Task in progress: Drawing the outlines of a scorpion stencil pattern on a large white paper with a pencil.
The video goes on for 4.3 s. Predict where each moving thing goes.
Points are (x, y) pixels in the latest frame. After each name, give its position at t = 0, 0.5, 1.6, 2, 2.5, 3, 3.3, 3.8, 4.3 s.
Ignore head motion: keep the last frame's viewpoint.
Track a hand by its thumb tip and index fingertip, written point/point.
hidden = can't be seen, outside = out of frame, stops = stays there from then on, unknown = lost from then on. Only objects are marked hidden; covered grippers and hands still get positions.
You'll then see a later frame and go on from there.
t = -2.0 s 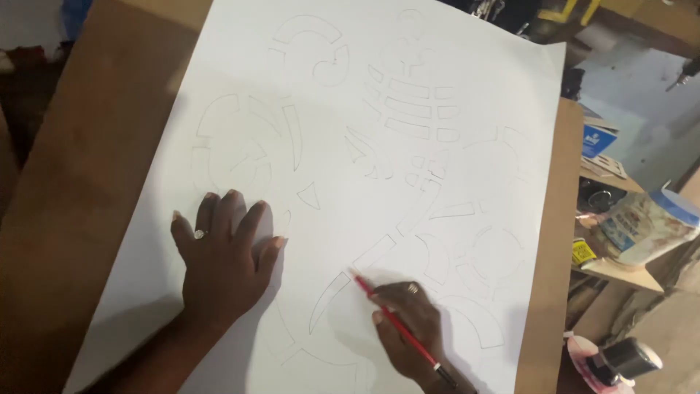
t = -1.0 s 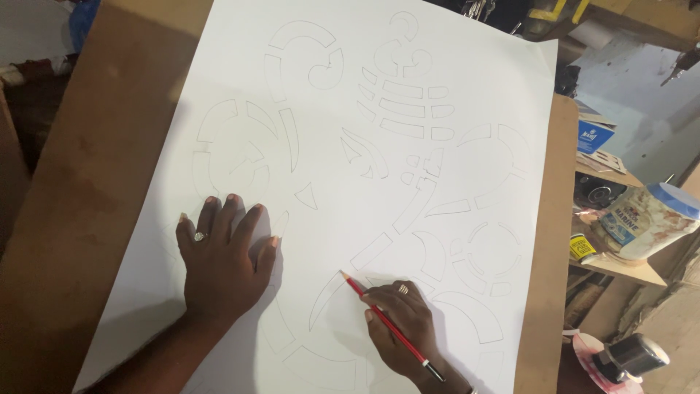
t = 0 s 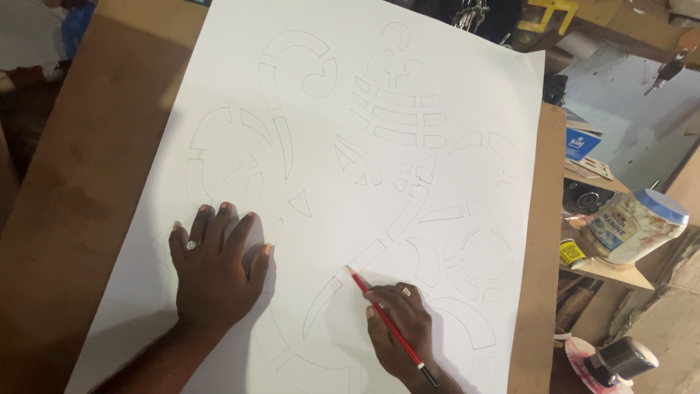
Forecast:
red pencil: (392, 326) (382, 334) (380, 338) (394, 332) (379, 338) (400, 326) (405, 326) (420, 309) (425, 306)
left hand: (264, 250)/(246, 217) (262, 250)/(244, 215) (260, 251)/(242, 218) (257, 252)/(239, 218) (257, 251)/(238, 217) (255, 252)/(236, 219) (255, 254)/(236, 223) stops
right hand: (374, 308)/(372, 294) (358, 323)/(356, 310) (366, 330)/(365, 316) (373, 320)/(371, 308) (366, 329)/(362, 320) (385, 306)/(382, 294) (389, 306)/(385, 295) (402, 294)/(399, 282) (401, 291)/(397, 280)

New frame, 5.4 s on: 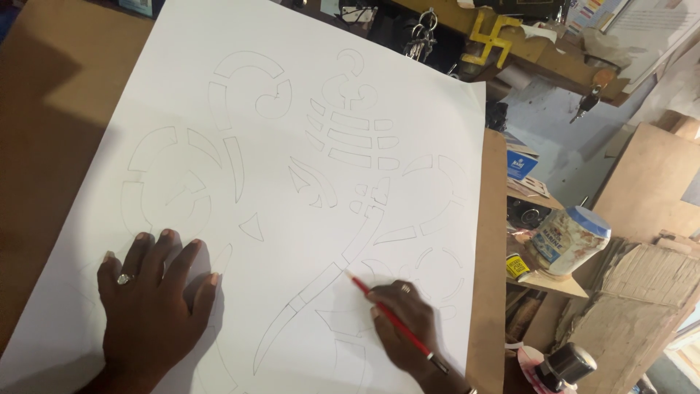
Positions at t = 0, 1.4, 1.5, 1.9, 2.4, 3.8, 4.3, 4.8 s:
red pencil: (398, 325) (369, 326) (360, 334) (357, 337) (380, 315) (388, 306) (417, 300) (419, 299)
large white paper with scorpion outlines: (279, 238) (279, 238) (279, 238) (279, 238) (279, 238) (279, 238) (279, 238) (244, 251)
left hand: (210, 281)/(189, 247) (207, 279)/(187, 246) (206, 280)/(186, 247) (205, 280)/(184, 248) (204, 281)/(184, 247) (202, 280)/(181, 247) (177, 283)/(151, 260) (90, 248)/(74, 254)
right hand: (379, 305)/(376, 292) (351, 312)/(345, 299) (339, 324)/(335, 309) (337, 329)/(331, 315) (359, 304)/(354, 290) (366, 295)/(362, 282) (401, 282)/(393, 268) (398, 298)/(404, 275)

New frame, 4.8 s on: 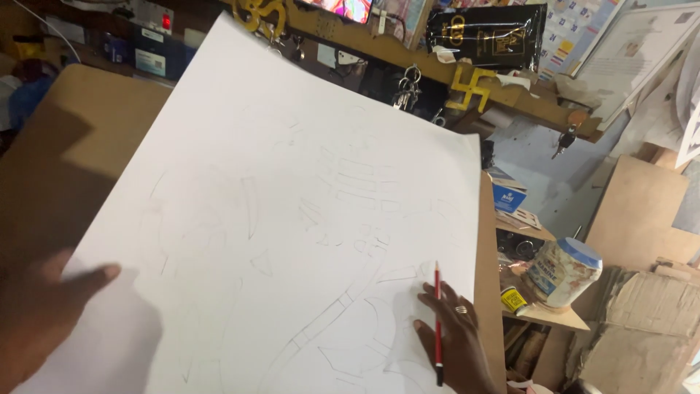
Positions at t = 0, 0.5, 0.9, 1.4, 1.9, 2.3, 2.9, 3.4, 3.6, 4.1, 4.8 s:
red pencil: (439, 324) (446, 334) (375, 362) outside outside outside outside outside outside outside outside
large white paper with scorpion outlines: (279, 263) (282, 203) (345, 264) (349, 252) (354, 238) (339, 302) (336, 290) stops
left hand: (116, 271)/(99, 279) (92, 50)/(83, 43) (480, 62)/(445, 68) (621, 193)/outside (218, 348)/(195, 241) (194, 370)/(193, 270) (199, 385)/(191, 282) (205, 384)/(194, 282) stops
right hand: (417, 324)/(422, 299) (432, 355)/(431, 324) outside/(356, 384) unknown

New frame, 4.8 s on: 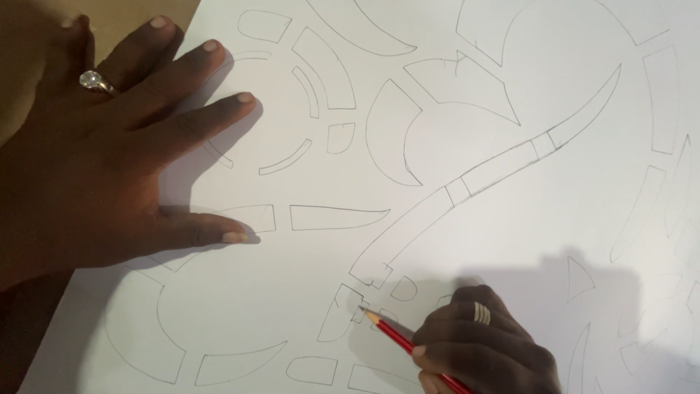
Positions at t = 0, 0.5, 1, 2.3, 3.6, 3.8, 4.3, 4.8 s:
red pencil: (413, 349) (420, 342) (430, 337) (441, 334) (444, 330) (471, 321) (492, 315) (512, 306)
left hand: (237, 243)/(237, 109) (234, 245)/(234, 111) (234, 249)/(233, 115) (233, 249)/(231, 114) (217, 247)/(222, 114) (215, 248)/(222, 113) (214, 247)/(222, 108) (212, 245)/(219, 105)
right hand: (404, 353)/(421, 356) (414, 348)/(430, 346) (427, 345)/(441, 339) (433, 334)/(445, 324) (449, 321)/(454, 316) (456, 314)/(462, 309) (476, 305)/(477, 300) (500, 300)/(496, 287)

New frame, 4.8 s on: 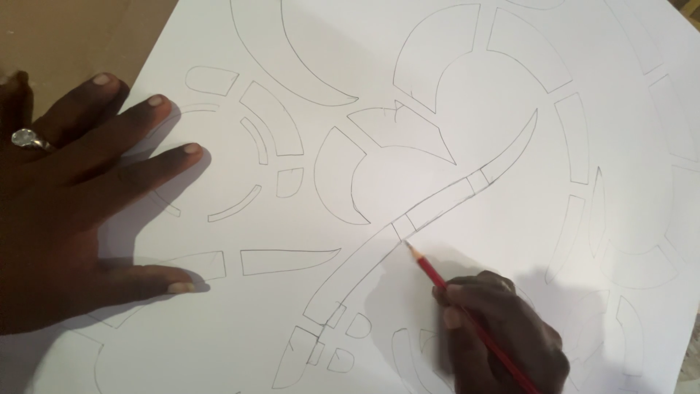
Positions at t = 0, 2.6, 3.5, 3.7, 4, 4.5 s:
red pencil: (468, 315) hidden (338, 356) (334, 364) (334, 362) (363, 344)

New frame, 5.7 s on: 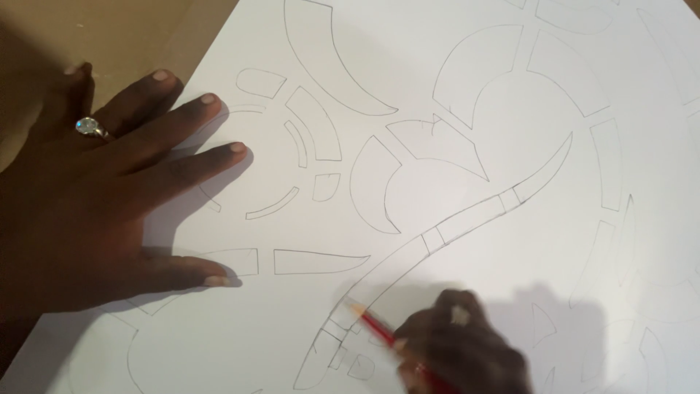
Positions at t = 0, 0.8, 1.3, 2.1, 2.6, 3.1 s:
red pencil: (396, 345) (446, 320) (465, 314) (481, 309) (424, 345) (369, 379)
left hand: (218, 284)/(228, 152) (213, 286)/(221, 152) (211, 283)/(213, 149) (205, 282)/(206, 148) (216, 278)/(217, 149) (215, 276)/(221, 149)
right hand: (397, 352)/(413, 345) (434, 318)/(438, 312) (447, 307)/(447, 298) (466, 297)/(466, 285) (459, 326)/(450, 317) (406, 380)/(402, 381)

